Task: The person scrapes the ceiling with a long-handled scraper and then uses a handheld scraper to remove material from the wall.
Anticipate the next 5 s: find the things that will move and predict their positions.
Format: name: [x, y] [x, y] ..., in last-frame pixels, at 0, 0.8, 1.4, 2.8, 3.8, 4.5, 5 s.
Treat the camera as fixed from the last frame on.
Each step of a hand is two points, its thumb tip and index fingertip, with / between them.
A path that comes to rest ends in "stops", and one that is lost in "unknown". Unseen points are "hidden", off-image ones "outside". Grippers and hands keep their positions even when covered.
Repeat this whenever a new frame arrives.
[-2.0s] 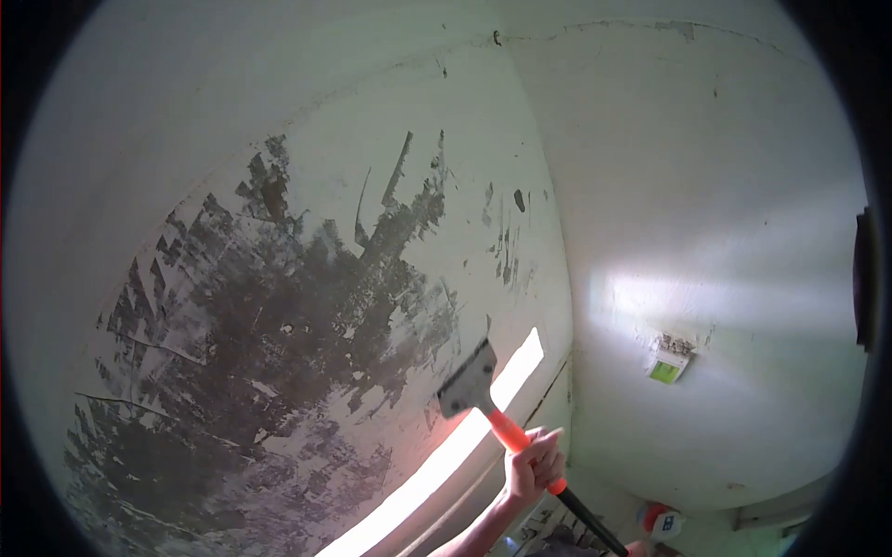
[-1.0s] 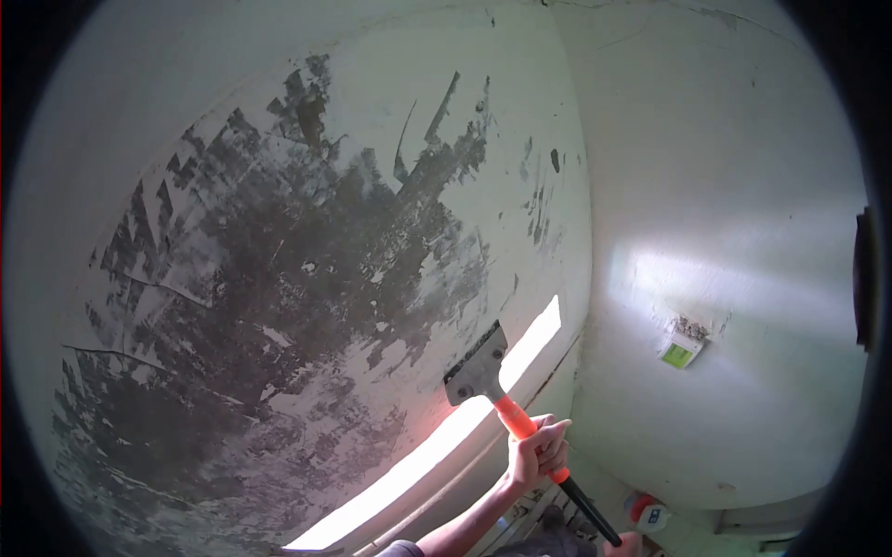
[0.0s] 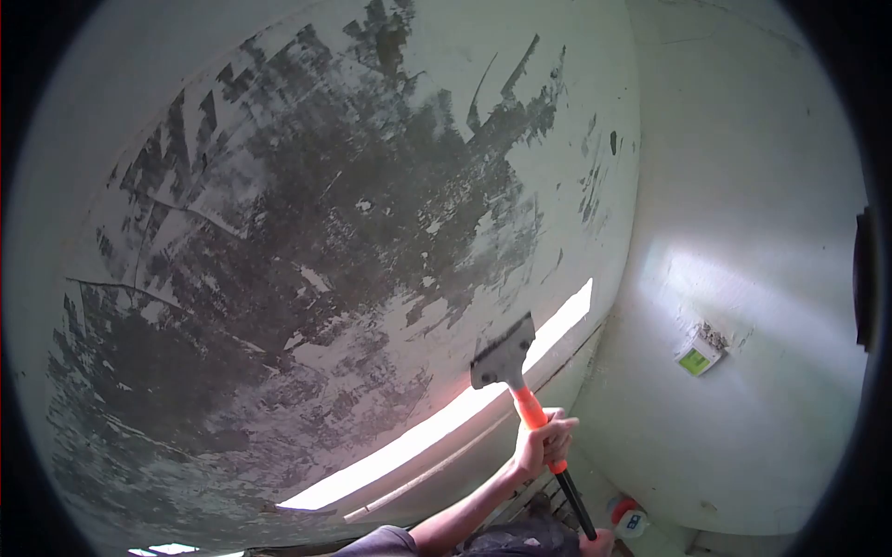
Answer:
long orange and black scraper: [552, 455] [564, 448] [572, 445] [561, 458] [517, 491] [505, 477] [497, 488]
left hand: [572, 414]/[547, 431] [572, 414]/[548, 430] [578, 420]/[553, 434] [557, 437]/[533, 448] [512, 472]/[487, 478] [512, 459]/[489, 470] [505, 469]/[481, 479]
right hand: [585, 529]/[590, 539] [607, 513]/[610, 523] [620, 511]/[614, 522] [606, 526]/[603, 537] outside outside outside

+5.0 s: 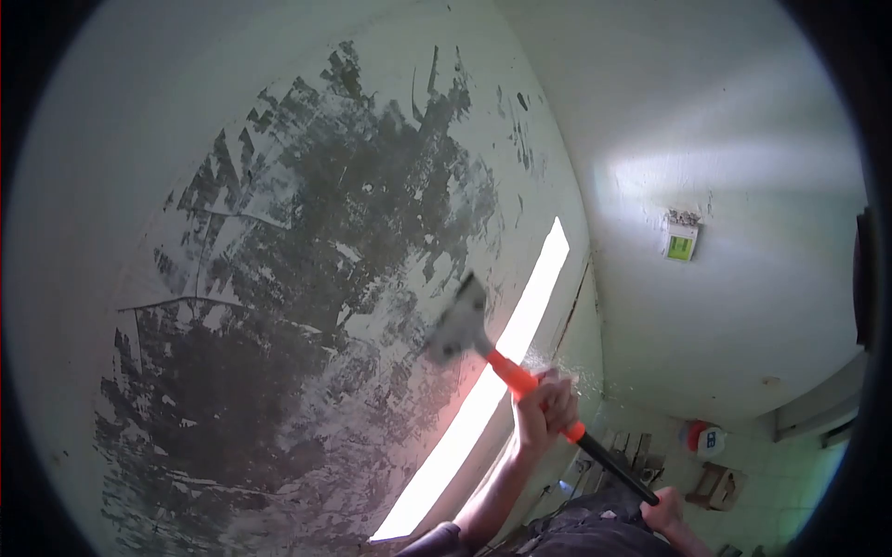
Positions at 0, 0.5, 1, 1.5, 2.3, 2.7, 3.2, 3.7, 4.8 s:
long orange and black scraper: [564, 425] [569, 428] [629, 427] [497, 439] [472, 407] [473, 408] [477, 410] [478, 404] [492, 418]
small metal putty knife: hidden hidden hidden hidden hidden outside outside outside [592, 392]
left hand: [560, 383]/[544, 402] [566, 392]/[552, 410] [608, 411]/[606, 418] [463, 469]/[468, 455] outside outside outside outside [456, 509]/[444, 503]
right hand: [646, 504]/[654, 510] [656, 504]/[663, 509] [713, 450]/[721, 452] [617, 354]/[614, 338] [535, 314]/[526, 305] [533, 334]/[524, 321] [531, 345]/[522, 329] [526, 349]/[510, 332] [588, 437]/[580, 412]

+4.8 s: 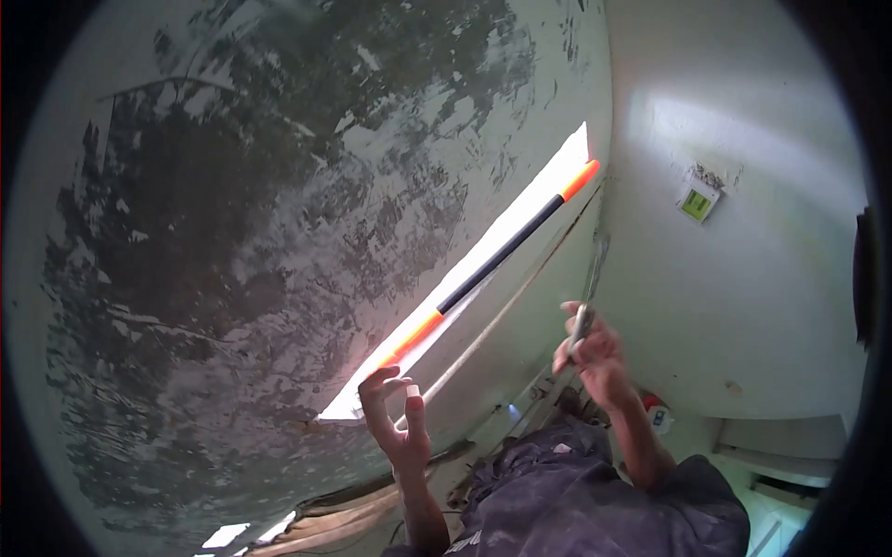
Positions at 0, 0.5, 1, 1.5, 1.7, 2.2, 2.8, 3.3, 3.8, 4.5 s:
small metal putty knife: [588, 298] [409, 356] [443, 282] [435, 272] [435, 281] [441, 266] [440, 266] [426, 287] [442, 269] [462, 245]
left hand: [418, 392]/[406, 384] [453, 436]/[441, 426] [472, 430]/[466, 414] [482, 432]/[475, 413] [480, 436]/[474, 415] [505, 442]/[502, 430] [507, 449]/[501, 439] [501, 439]/[497, 423] [514, 445]/[508, 437] [520, 434]/[514, 423]
right hand: [574, 347]/[571, 317] [413, 380]/[398, 391] [444, 292]/[419, 317] [435, 276]/[406, 305] [434, 277]/[407, 308] [444, 262]/[415, 299] [449, 262]/[426, 293] [436, 284]/[410, 322] [443, 266]/[424, 305] [461, 241]/[437, 269]

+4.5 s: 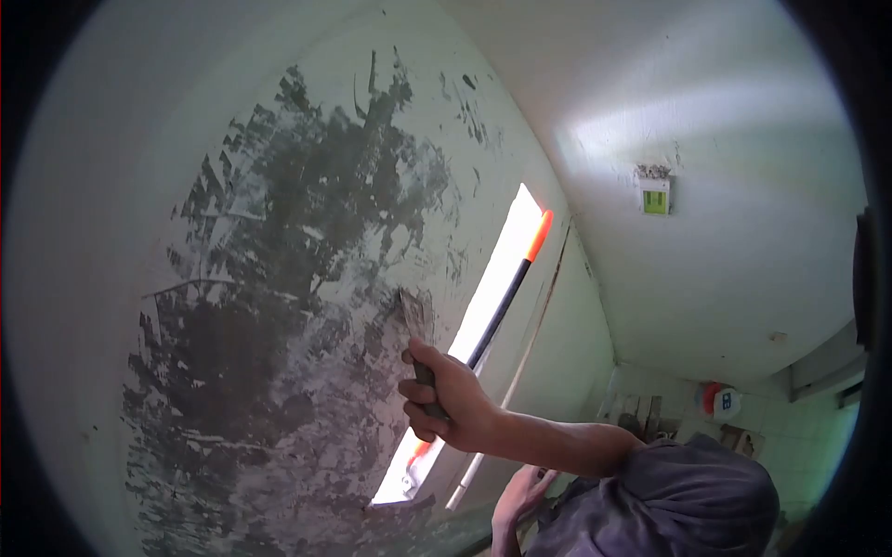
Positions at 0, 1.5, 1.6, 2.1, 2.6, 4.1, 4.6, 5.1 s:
small metal putty knife: [420, 344] [467, 267] [487, 320] [578, 350] [616, 362] [626, 407] hidden hidden
left hand: [556, 474]/[550, 466] [550, 430]/[546, 431] [547, 425]/[545, 425] [554, 514]/[555, 514] [556, 493]/[554, 496] [548, 506]/[553, 510] outside outside
right hand: [417, 341]/[407, 366] [475, 258]/[484, 251] [486, 315]/[494, 308] [650, 379]/[658, 374] [620, 366]/[628, 367] [626, 412]/[635, 407] [630, 407]/[638, 401] [628, 417]/[637, 412]

